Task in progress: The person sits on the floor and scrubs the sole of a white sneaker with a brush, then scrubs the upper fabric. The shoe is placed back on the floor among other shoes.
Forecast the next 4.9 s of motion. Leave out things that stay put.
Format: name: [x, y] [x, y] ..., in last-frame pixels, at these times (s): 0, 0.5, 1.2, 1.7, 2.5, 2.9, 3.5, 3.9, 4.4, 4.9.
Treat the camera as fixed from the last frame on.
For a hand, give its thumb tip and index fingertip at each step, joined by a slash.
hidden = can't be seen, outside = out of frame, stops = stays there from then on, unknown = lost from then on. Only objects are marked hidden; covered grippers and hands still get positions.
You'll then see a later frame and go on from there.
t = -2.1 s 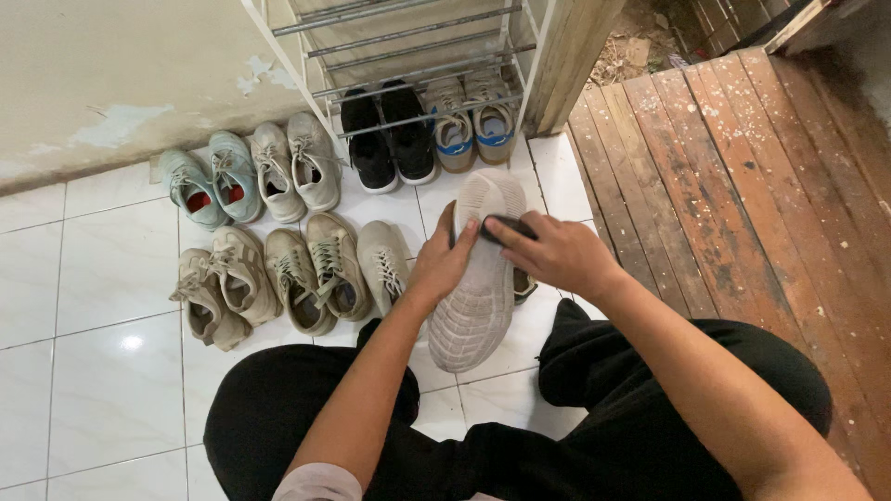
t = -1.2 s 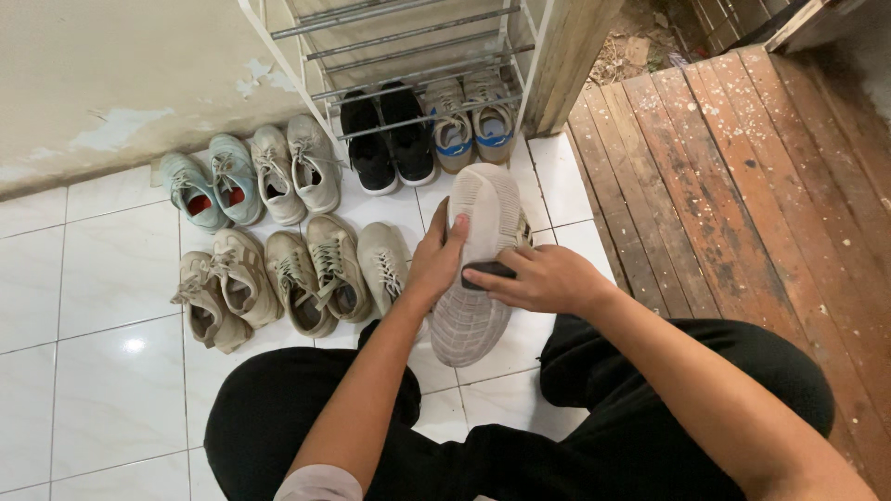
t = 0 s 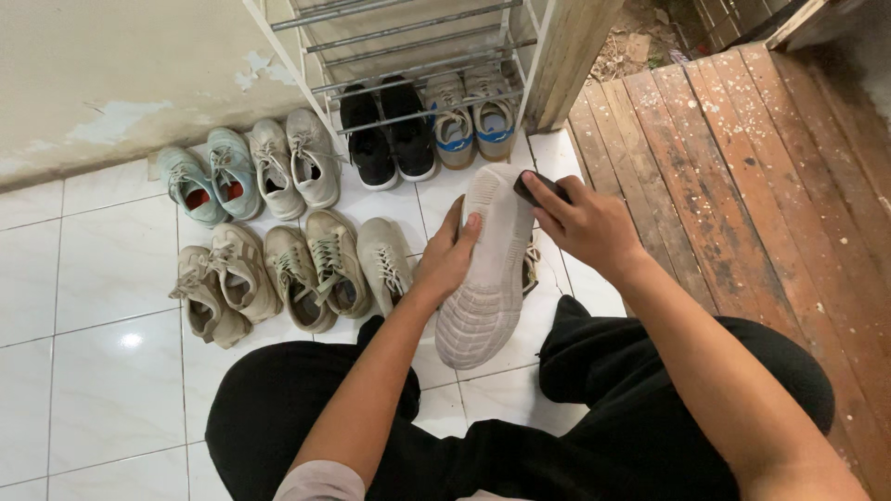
white sneaker: [487, 267] [478, 261] [477, 259] [483, 270] [480, 266] [462, 254] [478, 265] [481, 261] [471, 255] [485, 261]
dark scrub brush: [542, 191] [497, 259] [488, 281] [528, 212] [543, 186] [492, 278] [518, 224] [512, 242] [499, 256] [538, 204]
left hand: [477, 213]/[466, 193] [466, 211]/[454, 193] [465, 207]/[450, 191] [480, 213]/[463, 195] [465, 209]/[462, 198] [433, 197]/[441, 189] [473, 214]/[458, 194] [469, 213]/[450, 195] [449, 204]/[439, 189] [463, 208]/[466, 192]
right hand: [534, 212]/[525, 176] [499, 284]/[470, 261] [494, 296]/[462, 285] [520, 233]/[511, 197] [534, 210]/[527, 172] [497, 296]/[464, 278] [515, 248]/[497, 217] [515, 268]/[486, 247] [499, 280]/[477, 252] [534, 227]/[518, 194]

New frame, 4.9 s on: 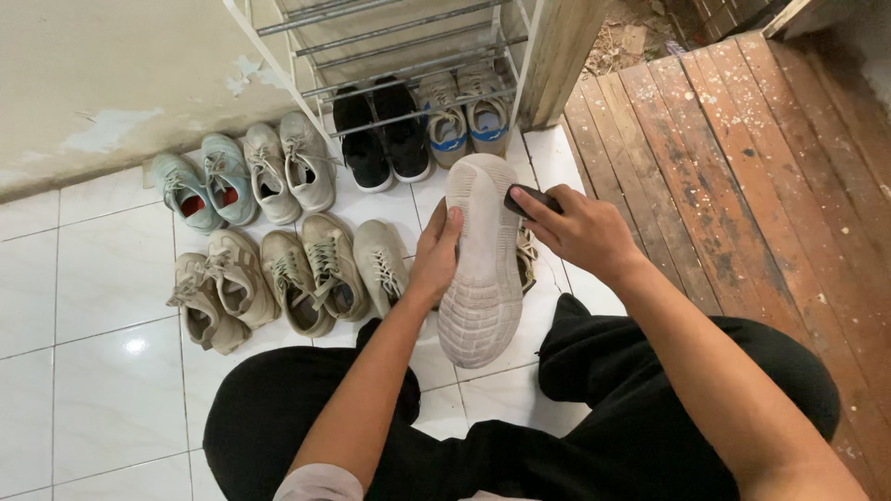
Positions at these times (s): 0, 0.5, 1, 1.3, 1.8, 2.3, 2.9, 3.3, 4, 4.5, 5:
dark scrub brush: [533, 203] [500, 271] [513, 226] [490, 278] [509, 241] [547, 187] [500, 268] [539, 199] [543, 192] [490, 285] [538, 201]
left hand: [457, 209]/[461, 192] [444, 206]/[447, 188] [463, 212]/[452, 194] [462, 209]/[452, 189] [470, 217]/[460, 198] [473, 214]/[460, 192] [459, 213]/[450, 192] [474, 220]/[461, 199] [477, 223]/[466, 200] [458, 214]/[446, 197] [474, 223]/[460, 204]
right hand: [529, 226]/[512, 193] [510, 293]/[477, 278] [507, 253]/[491, 220] [495, 293]/[462, 283] [509, 268]/[486, 234] [539, 209]/[528, 172] [511, 294]/[474, 273] [531, 223]/[520, 186] [536, 217]/[526, 179] [496, 307]/[465, 289] [528, 227]/[524, 187]

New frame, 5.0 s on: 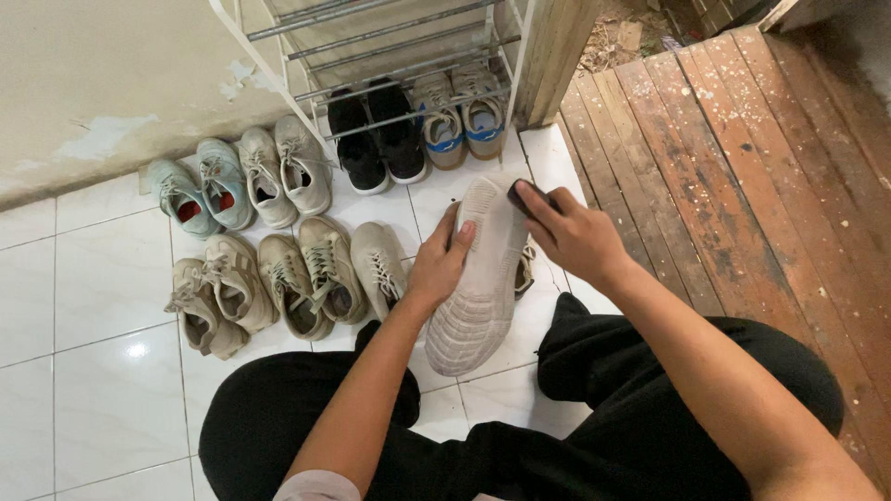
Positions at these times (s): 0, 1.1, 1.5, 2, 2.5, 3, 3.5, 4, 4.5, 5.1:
white sneaker: [479, 276] [463, 259] [480, 275] [473, 269] [469, 275] [465, 282] [467, 276] [458, 261] [480, 266] [477, 263]
dark scrub brush: [533, 199] [493, 280] [539, 191] [492, 250] [490, 251] [509, 214] [505, 222] [478, 284] [534, 192] [515, 221]
left hand: [470, 222]/[456, 204] [437, 208]/[442, 192] [465, 219]/[460, 203] [459, 216]/[447, 199] [456, 224]/[448, 206] [460, 231]/[450, 208] [454, 229]/[445, 206] [436, 212]/[432, 194] [458, 214]/[459, 193] [458, 215]/[456, 193]
right hand: [525, 226]/[519, 185] [497, 301]/[468, 284] [530, 220]/[522, 180] [500, 271]/[467, 249] [491, 277]/[465, 249] [504, 240]/[487, 206] [502, 245]/[481, 216] [484, 304]/[454, 285] [526, 220]/[517, 181] [516, 242]/[492, 218]

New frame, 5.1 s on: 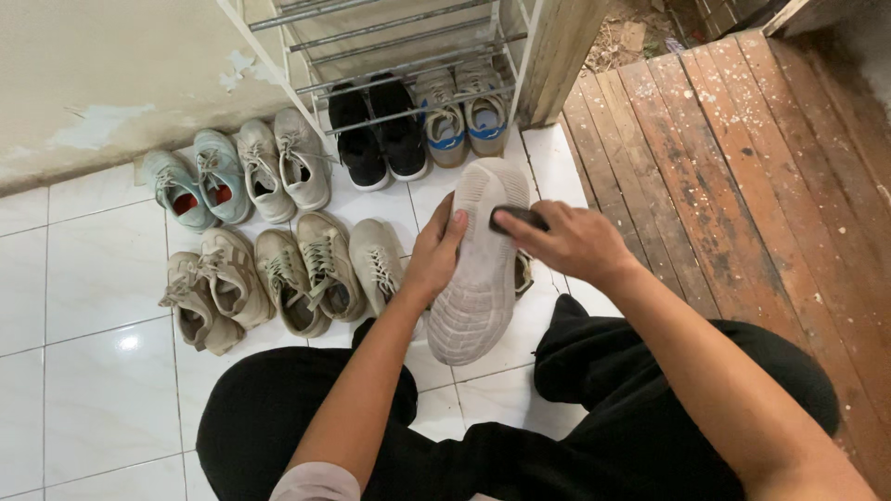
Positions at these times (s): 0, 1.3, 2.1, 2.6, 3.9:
dark scrub brush: [518, 220] [485, 276] [491, 277] [519, 226] [537, 195]
right hand: [519, 241]/[495, 216] [492, 295]/[460, 275] [501, 293]/[468, 273] [513, 254]/[498, 217] [526, 221]/[518, 182]

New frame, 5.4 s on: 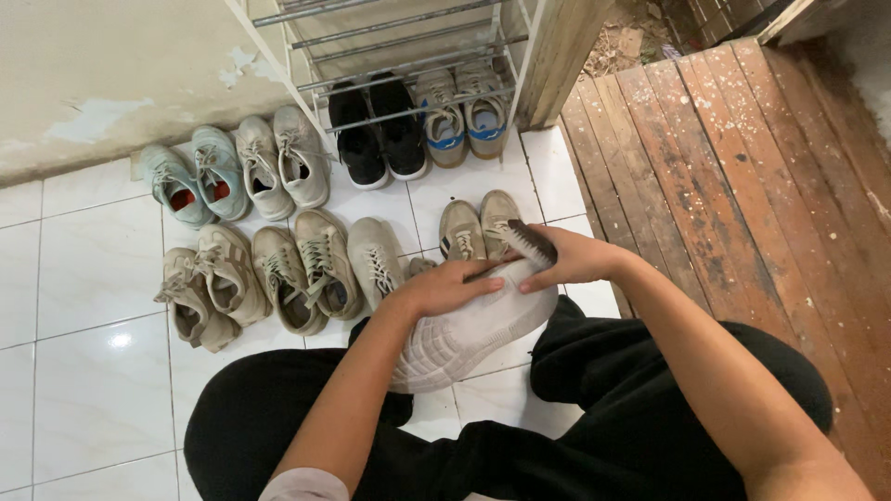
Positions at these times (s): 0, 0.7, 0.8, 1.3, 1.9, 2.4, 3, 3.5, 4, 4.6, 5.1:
white sneaker: [471, 326] [468, 334] [468, 309] [473, 160] [455, 185] [477, 199] [483, 205] [473, 196] [432, 188] [447, 183] [482, 203]
dark scrub brush: [528, 244] [518, 267] [523, 250] [550, 203] [519, 198] [485, 196] [498, 177] [478, 231] [459, 280] [472, 272] [509, 189]
left hand: [500, 284]/[497, 263] [491, 313]/[482, 282] [487, 281]/[473, 245] [430, 205]/[400, 202] [441, 206]/[428, 190] [454, 213]/[443, 198] [460, 221]/[458, 203] [447, 218]/[437, 200] [408, 206]/[414, 199] [427, 206]/[427, 192] [461, 225]/[453, 207]
right hand: [524, 293]/[516, 238] [528, 318]/[508, 282] [524, 300]/[514, 263] [521, 216]/[511, 212] [510, 205]/[515, 211] [486, 221]/[482, 172] [496, 206]/[480, 166] [481, 256]/[453, 229] [466, 300]/[431, 290] [476, 290]/[444, 275] [506, 216]/[490, 178]

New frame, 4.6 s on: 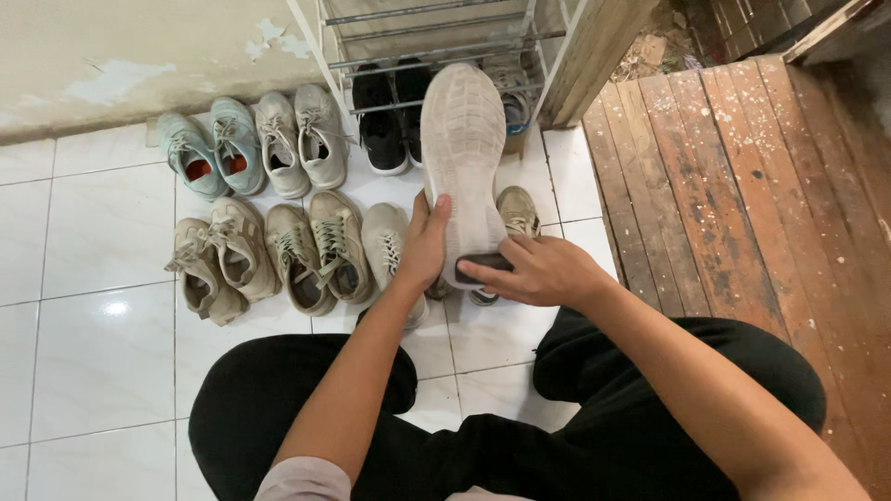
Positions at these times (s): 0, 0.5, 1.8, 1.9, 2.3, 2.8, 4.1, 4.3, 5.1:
white sneaker: [464, 175] [497, 199] [479, 188] [495, 195] [451, 182] [481, 195] [444, 175] [434, 170] [457, 180]
dark scrub brush: [484, 267] [528, 186] [507, 240] [518, 209] [489, 275] [519, 199] [505, 220] [477, 267] [484, 271]
left hand: [442, 197]/[442, 183] [475, 219]/[467, 200] [456, 208]/[452, 193] [469, 214]/[466, 199] [428, 198]/[437, 192] [456, 208]/[461, 197] [428, 194]/[434, 188] [413, 189]/[418, 184] [437, 199]/[444, 195]
right hand: [486, 286]/[457, 268] [521, 214]/[510, 173] [507, 261]/[481, 237] [514, 232]/[496, 199] [491, 295]/[463, 277] [511, 223]/[500, 184] [499, 245]/[485, 206] [475, 291]/[451, 262] [484, 292]/[456, 269]

